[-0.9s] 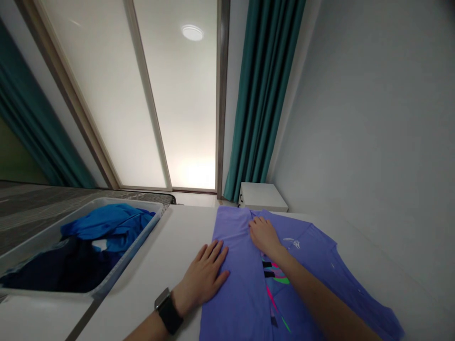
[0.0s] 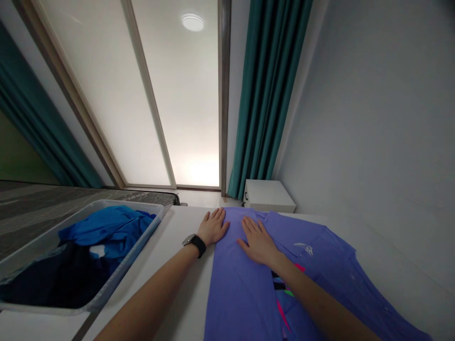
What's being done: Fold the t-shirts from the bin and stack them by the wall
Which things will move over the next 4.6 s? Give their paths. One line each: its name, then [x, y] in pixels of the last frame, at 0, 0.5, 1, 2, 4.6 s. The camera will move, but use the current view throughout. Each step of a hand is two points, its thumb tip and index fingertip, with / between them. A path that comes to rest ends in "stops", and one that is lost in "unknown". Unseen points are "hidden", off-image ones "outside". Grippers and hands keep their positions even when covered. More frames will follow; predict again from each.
purple t-shirt: [291, 284] [297, 296] [298, 299] [292, 290] [320, 280]
left hand: [228, 221]/[226, 211] [230, 220]/[227, 209] [236, 230]/[231, 217] [217, 252]/[221, 236] [317, 311]/[329, 305]
right hand: [238, 239]/[242, 220] [234, 309]/[231, 266] outside/[210, 310] [234, 246]/[227, 247] unknown

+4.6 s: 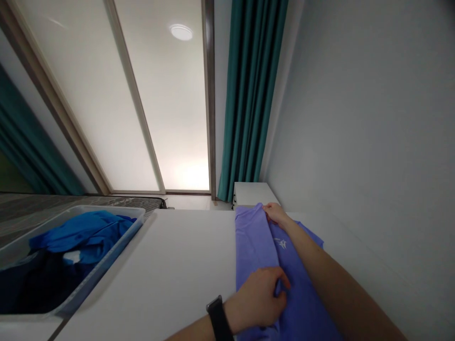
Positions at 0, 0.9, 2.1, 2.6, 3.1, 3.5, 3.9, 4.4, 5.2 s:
purple t-shirt: [284, 270] [288, 288] [247, 262] [245, 255] [243, 256] [246, 259] [245, 266] [243, 273] [237, 287]
left hand: [280, 297]/[291, 291] [256, 257]/[255, 239] [203, 206]/[204, 208] [204, 206]/[203, 208] [210, 227]/[215, 216] [206, 220]/[208, 211] [207, 239]/[212, 224] [210, 271]/[217, 251] outside/[211, 321]

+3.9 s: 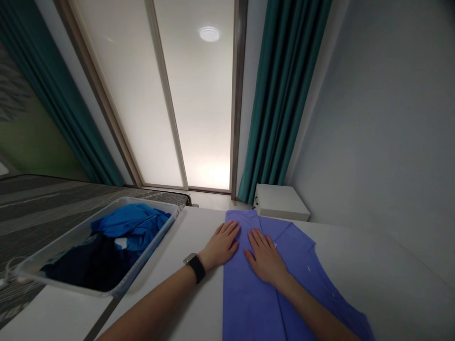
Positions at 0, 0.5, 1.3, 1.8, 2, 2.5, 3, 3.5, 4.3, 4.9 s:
purple t-shirt: [280, 278] [280, 287] [282, 306] [279, 306] [281, 310] [279, 307] [279, 308] [283, 310] [284, 302] [283, 304]
left hand: [238, 242]/[242, 227] [242, 277]/[249, 257] outside/[254, 337] outside/[223, 316] outside/[221, 324] outside outside outside outside/[260, 320] [241, 305]/[248, 275]
right hand: [248, 249]/[249, 233] [270, 283]/[259, 276] outside [217, 300]/[222, 311] [216, 299]/[224, 302] [261, 318]/[263, 322] outside outside outside outside/[269, 329]

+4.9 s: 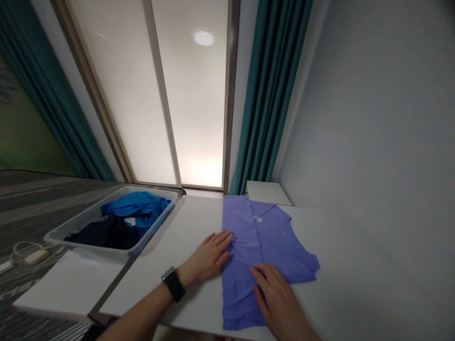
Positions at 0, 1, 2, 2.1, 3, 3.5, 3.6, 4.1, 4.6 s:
purple t-shirt: [259, 252] [259, 244] [247, 239] [245, 239] [236, 247] [237, 247] [237, 248] [236, 252] [238, 253]
left hand: [229, 254]/[235, 237] [234, 216]/[237, 205] [215, 224]/[214, 212] [213, 228]/[211, 215] [204, 259]/[207, 240] [203, 253]/[208, 234] [202, 253]/[206, 234] [197, 257]/[202, 238] [187, 280]/[195, 270]
right hand: [259, 283]/[249, 269] [226, 286]/[230, 255] [256, 301]/[239, 264] [261, 300]/[242, 265] [265, 258]/[260, 248] [258, 264]/[261, 245] [259, 267]/[262, 247] [279, 269]/[285, 250] [300, 300]/[294, 287]

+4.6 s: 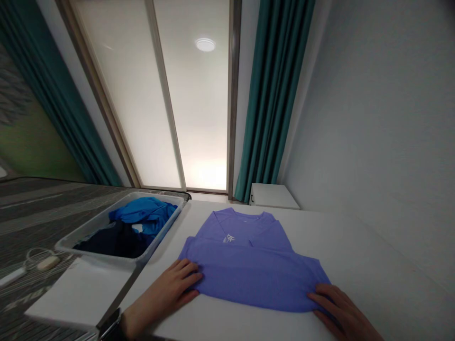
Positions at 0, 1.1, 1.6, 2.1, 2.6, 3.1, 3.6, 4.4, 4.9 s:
purple t-shirt: [247, 261] [253, 250] [251, 248] [252, 243] [250, 242] [250, 243] [248, 245] [249, 248] [249, 238]
left hand: [196, 291]/[203, 280] [191, 227]/[190, 228] [201, 230]/[195, 220] [197, 221]/[196, 211] [195, 235]/[192, 233] [192, 251]/[189, 257] [180, 252]/[180, 255] [202, 219]/[200, 223] [203, 213]/[201, 213]
right hand: [316, 314]/[308, 298] [317, 246]/[315, 246] [301, 233]/[300, 231] [308, 237]/[306, 225] [304, 237]/[304, 225] [287, 268]/[283, 252] [298, 264]/[294, 262] [291, 232]/[292, 236] [288, 220]/[289, 225]

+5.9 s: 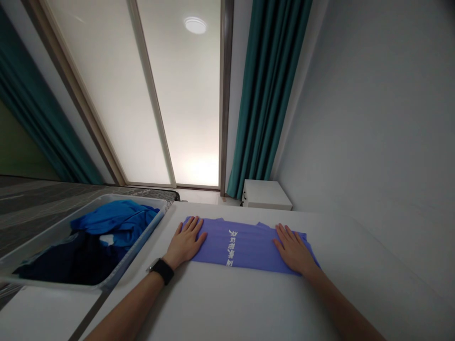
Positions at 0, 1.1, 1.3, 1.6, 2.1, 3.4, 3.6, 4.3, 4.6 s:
left hand: [203, 234]/[202, 220] [230, 241]/[230, 225] [215, 235]/[215, 221] [198, 230]/[198, 219] [212, 232]/[216, 218] [172, 237]/[176, 233] [192, 246]/[199, 234] [233, 250]/[237, 234] [228, 250]/[232, 236]
right hand: [275, 241]/[276, 228] [253, 241]/[255, 227] [274, 242]/[278, 228] [282, 243]/[285, 231] [267, 243]/[267, 228] [238, 249]/[237, 234] [238, 250]/[238, 234] [271, 249]/[273, 234] [283, 253]/[283, 239]

